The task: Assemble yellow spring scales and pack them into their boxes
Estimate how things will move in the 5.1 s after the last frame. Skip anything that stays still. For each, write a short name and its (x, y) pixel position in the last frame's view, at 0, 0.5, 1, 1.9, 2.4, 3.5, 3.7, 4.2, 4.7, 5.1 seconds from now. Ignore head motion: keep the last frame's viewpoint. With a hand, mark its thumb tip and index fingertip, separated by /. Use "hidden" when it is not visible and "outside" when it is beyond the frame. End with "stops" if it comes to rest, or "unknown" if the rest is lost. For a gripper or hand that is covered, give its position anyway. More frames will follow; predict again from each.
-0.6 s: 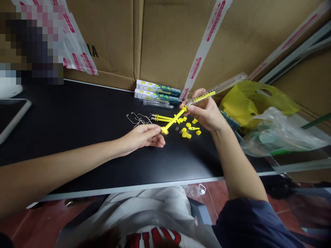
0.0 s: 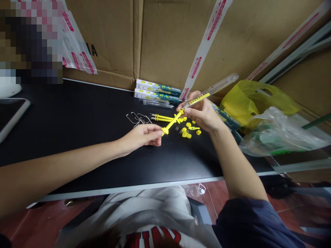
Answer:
clear graduated scale tube: (210, 92) (213, 91) (207, 91) (195, 103) (185, 110) (183, 114) stops
left hand: (166, 133)/(164, 135) (165, 135)/(162, 137) (160, 128)/(156, 130) (160, 124)/(152, 124) (157, 126)/(152, 125) (155, 127)/(152, 128) (155, 126)/(152, 127) (155, 126)/(152, 127) (158, 130)/(154, 123) (159, 130)/(157, 121)
right hand: (185, 111)/(192, 100) (186, 109)/(193, 99) (188, 105)/(192, 100) (175, 117)/(176, 110) (167, 123)/(168, 115) (165, 122)/(170, 119) (165, 123)/(169, 118) (164, 124)/(168, 119) (167, 121)/(170, 116) (166, 125)/(167, 119)

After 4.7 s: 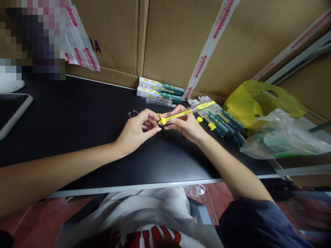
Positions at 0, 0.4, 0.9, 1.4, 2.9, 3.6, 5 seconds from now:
clear graduated scale tube: (187, 112) (186, 112) (182, 115) (170, 103) (157, 106) (158, 107) (158, 108)
yellow scale rod with spring and hook: (187, 112) (187, 112) (183, 115) (173, 102) (159, 106) (159, 107) (160, 108)
small metal coil spring: (180, 129) (180, 129) (180, 129) (180, 129) (190, 105) (188, 106) (187, 108)
left hand: (161, 129)/(157, 122) (162, 130)/(160, 120) (161, 125)/(161, 132) (152, 107)/(151, 117) (135, 101)/(136, 108) (137, 102)/(138, 109) (137, 102)/(138, 110)
right hand: (170, 121)/(174, 116) (170, 124)/(171, 119) (163, 128)/(164, 121) (179, 118)/(178, 114) (190, 108)/(190, 104) (186, 109)/(187, 106) (185, 110)/(187, 106)

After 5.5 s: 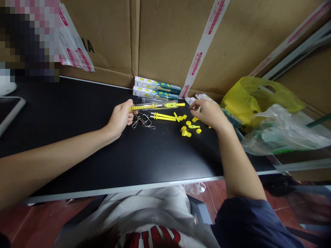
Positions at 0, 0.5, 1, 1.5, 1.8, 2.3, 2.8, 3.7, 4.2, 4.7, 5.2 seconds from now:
yellow flanged tube cap: (195, 119) (194, 115) (190, 103) (189, 104) (188, 104) (182, 105) (179, 105) (179, 102) hidden hidden hidden
right hand: (192, 111)/(191, 110) (194, 117)/(193, 114) (192, 108)/(193, 101) (190, 108)/(192, 101) (190, 107)/(192, 101) (186, 106)/(189, 102) (184, 106)/(186, 101) (181, 107)/(181, 98) (186, 104)/(188, 96) (184, 107)/(189, 101) (187, 104)/(190, 102)

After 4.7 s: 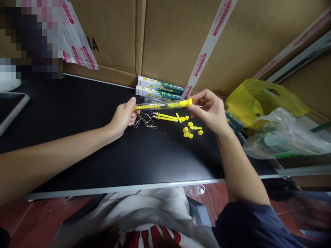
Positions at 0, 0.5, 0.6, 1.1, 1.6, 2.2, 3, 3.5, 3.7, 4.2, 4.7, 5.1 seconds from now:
yellow flanged tube cap: (186, 103) (186, 104) (186, 104) (185, 106) (186, 108) (184, 104) (184, 107) (182, 110) (181, 105) stops
left hand: (135, 98)/(136, 112) (134, 98)/(137, 112) (135, 97)/(137, 112) (136, 97)/(137, 112) (135, 96)/(136, 110) (133, 95)/(134, 110) (134, 95)/(135, 109) (136, 94)/(136, 109) (134, 94)/(135, 107) (140, 98)/(138, 107) (144, 101)/(142, 104) (144, 102)/(143, 104)
right hand: (188, 108)/(193, 102) (191, 105)/(193, 103) (191, 104)/(194, 104) (190, 102)/(195, 104) (188, 102)/(196, 105) (187, 110)/(191, 104) (188, 98)/(191, 111) (187, 98)/(183, 112) (185, 103)/(186, 104) (184, 106)/(188, 103) (187, 101)/(188, 101) (186, 102)/(187, 101)

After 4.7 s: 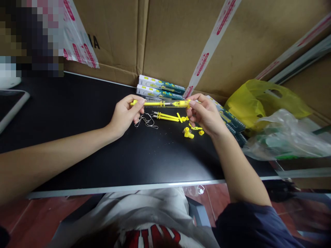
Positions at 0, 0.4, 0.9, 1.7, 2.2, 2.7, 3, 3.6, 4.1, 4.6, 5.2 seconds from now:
yellow flanged tube cap: (185, 103) (185, 104) (184, 103) (187, 102) (185, 107) (185, 106) (183, 107) (181, 108) (181, 109) (181, 110) (180, 108)
small yellow adjusting nut: (187, 130) (187, 130) (187, 130) (187, 130) (187, 130) (187, 130) (187, 130) (187, 130) (187, 130) (187, 128) (190, 106)
left hand: (145, 101)/(144, 103) (145, 101)/(144, 104) (142, 96)/(142, 113) (142, 98)/(146, 100) (142, 95)/(144, 102) (141, 96)/(142, 103) (140, 96)/(142, 103) (139, 98)/(141, 104) stops
right hand: (189, 101)/(190, 101) (188, 102)/(189, 101) (187, 105)/(187, 100) (185, 106)/(186, 99) (180, 115)/(185, 104) (180, 115)/(183, 100) (192, 117)/(190, 115) (190, 136)/(191, 131) (191, 133)/(191, 128) (188, 130)/(187, 129) (188, 109)/(190, 107)

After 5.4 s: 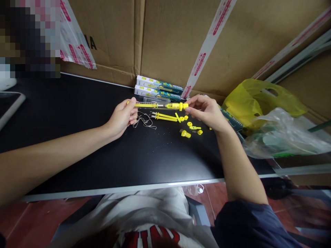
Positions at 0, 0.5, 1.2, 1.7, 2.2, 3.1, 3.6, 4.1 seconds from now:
right hand: (184, 109)/(186, 107) (183, 109)/(186, 108) (184, 109)/(186, 110) (185, 107)/(187, 111) (185, 106)/(187, 110) (187, 102)/(186, 115) (184, 109)/(186, 112) (186, 109)/(188, 112)

